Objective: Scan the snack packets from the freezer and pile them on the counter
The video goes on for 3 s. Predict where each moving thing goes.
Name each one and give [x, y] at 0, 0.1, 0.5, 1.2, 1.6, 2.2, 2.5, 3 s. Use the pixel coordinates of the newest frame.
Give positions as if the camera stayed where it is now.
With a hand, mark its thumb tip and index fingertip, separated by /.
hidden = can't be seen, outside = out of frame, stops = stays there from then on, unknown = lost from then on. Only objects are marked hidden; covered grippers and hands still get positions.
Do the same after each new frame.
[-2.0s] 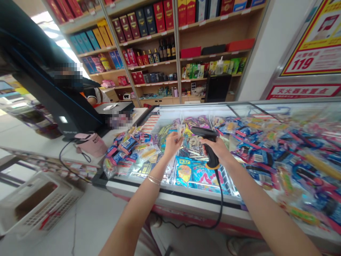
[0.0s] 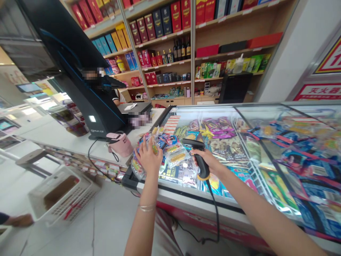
black and yellow barcode scanner: [199, 154] [199, 154] [199, 155] [199, 156] [198, 156] [223, 147] [242, 153] outside
left hand: [158, 147]/[153, 138] [158, 148]/[155, 140] [160, 148]/[155, 139] [157, 148]/[155, 140] [158, 148]/[157, 143] [177, 141]/[174, 138] [193, 142]/[190, 139] [284, 158]/[278, 147]
right hand: [191, 151]/[194, 154] [191, 152]/[194, 154] [191, 152]/[194, 154] [189, 152]/[193, 154] [189, 152]/[192, 154] [213, 145]/[216, 148] [231, 148]/[234, 152] outside

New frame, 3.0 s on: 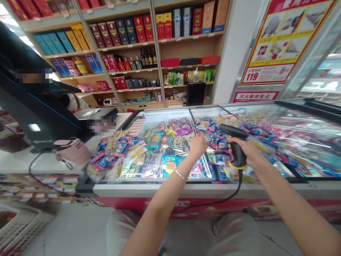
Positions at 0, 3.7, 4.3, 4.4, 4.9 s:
black and yellow barcode scanner: [236, 142] [153, 141] [144, 150] stops
blue and pink snack packet: [204, 138] hidden [113, 146] [114, 145] [111, 150]
right hand: [225, 139]/[230, 141] [145, 140]/[147, 142] [137, 149]/[139, 151] stops

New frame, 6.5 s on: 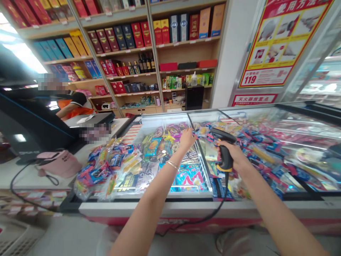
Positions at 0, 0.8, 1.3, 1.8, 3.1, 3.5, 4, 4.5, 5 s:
black and yellow barcode scanner: [225, 146] [221, 148] [181, 150] [177, 155] [178, 155] [150, 159] [131, 168] stops
clear packet with long yellow snack: [195, 132] [186, 131] [149, 128] [150, 135] [148, 134] [88, 138] [83, 163] [95, 161] [96, 160]
left hand: [196, 135]/[194, 131] [186, 132]/[184, 132] [152, 134]/[151, 136] [160, 138]/[161, 142] [154, 141]/[154, 143] [97, 147]/[102, 147] [82, 168]/[85, 168] [103, 169]/[101, 162] [102, 171]/[100, 163]
right hand: [216, 142]/[218, 145] [213, 143]/[215, 146] [173, 146]/[175, 149] [168, 153]/[173, 159] [169, 153]/[173, 158] [140, 158]/[145, 159] [123, 167]/[126, 169] stops

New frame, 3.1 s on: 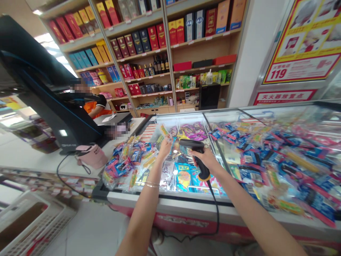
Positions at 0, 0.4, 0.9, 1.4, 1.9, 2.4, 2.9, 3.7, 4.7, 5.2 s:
black and yellow barcode scanner: [198, 155] [170, 157] [150, 165] [152, 165] [152, 165] [153, 165] [189, 157] [240, 160] [194, 146] [188, 157]
clear packet with long yellow snack: [165, 132] [113, 135] [108, 157] [118, 155] [119, 155] stops
blue and pink snack packet: hidden hidden hidden hidden hidden hidden hidden [217, 133] [166, 137] [167, 138]
left hand: [171, 140]/[171, 141] [121, 143]/[124, 143] [108, 161]/[110, 161] [126, 163]/[123, 157] [124, 165]/[123, 158] [124, 165]/[123, 158] [152, 145]/[152, 139] [218, 138]/[218, 131] [159, 131]/[165, 136] unknown
right hand: [188, 152]/[192, 157] [160, 155]/[164, 156] [143, 163]/[146, 165] [145, 163]/[146, 165] [145, 163]/[147, 164] [146, 164]/[147, 165] [181, 154]/[184, 156] [231, 154]/[234, 157] [189, 143]/[190, 146] [181, 156]/[185, 161]

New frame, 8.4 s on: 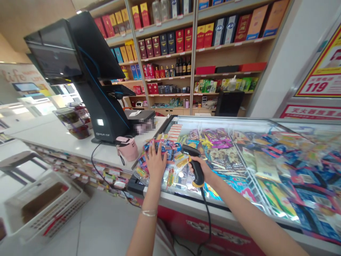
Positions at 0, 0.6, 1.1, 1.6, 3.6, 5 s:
black and yellow barcode scanner: [195, 161] [196, 161] [251, 166] outside [269, 170] [205, 159]
blue and pink snack packet: hidden hidden hidden [267, 146] [216, 137] [162, 142]
left hand: [166, 153]/[161, 143] [165, 152]/[160, 143] [186, 144]/[181, 136] [273, 153]/[269, 145] [219, 139]/[213, 136] [166, 140]/[163, 138]
right hand: [190, 157]/[190, 161] [191, 158]/[191, 161] [243, 159]/[241, 163] outside [259, 164]/[261, 170] [200, 156]/[200, 160]

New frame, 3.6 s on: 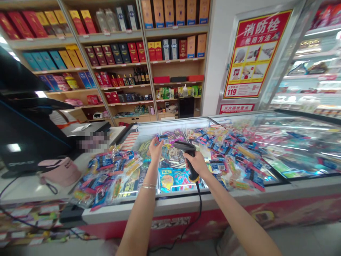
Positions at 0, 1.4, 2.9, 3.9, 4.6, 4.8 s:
black and yellow barcode scanner: [189, 156] [151, 160] [239, 149] [213, 140] [189, 150] [189, 149]
blue and pink snack packet: [162, 139] [111, 154] hidden hidden hidden hidden
blue and pink snack packet: hidden hidden [204, 135] hidden [159, 136] [160, 137]
left hand: [163, 140]/[160, 138] [115, 152]/[113, 149] [208, 140]/[202, 132] unknown
right hand: [184, 153]/[185, 158] [146, 159]/[147, 162] [235, 145]/[234, 148] [207, 136]/[207, 139] [183, 147]/[185, 150] [183, 147]/[185, 150]

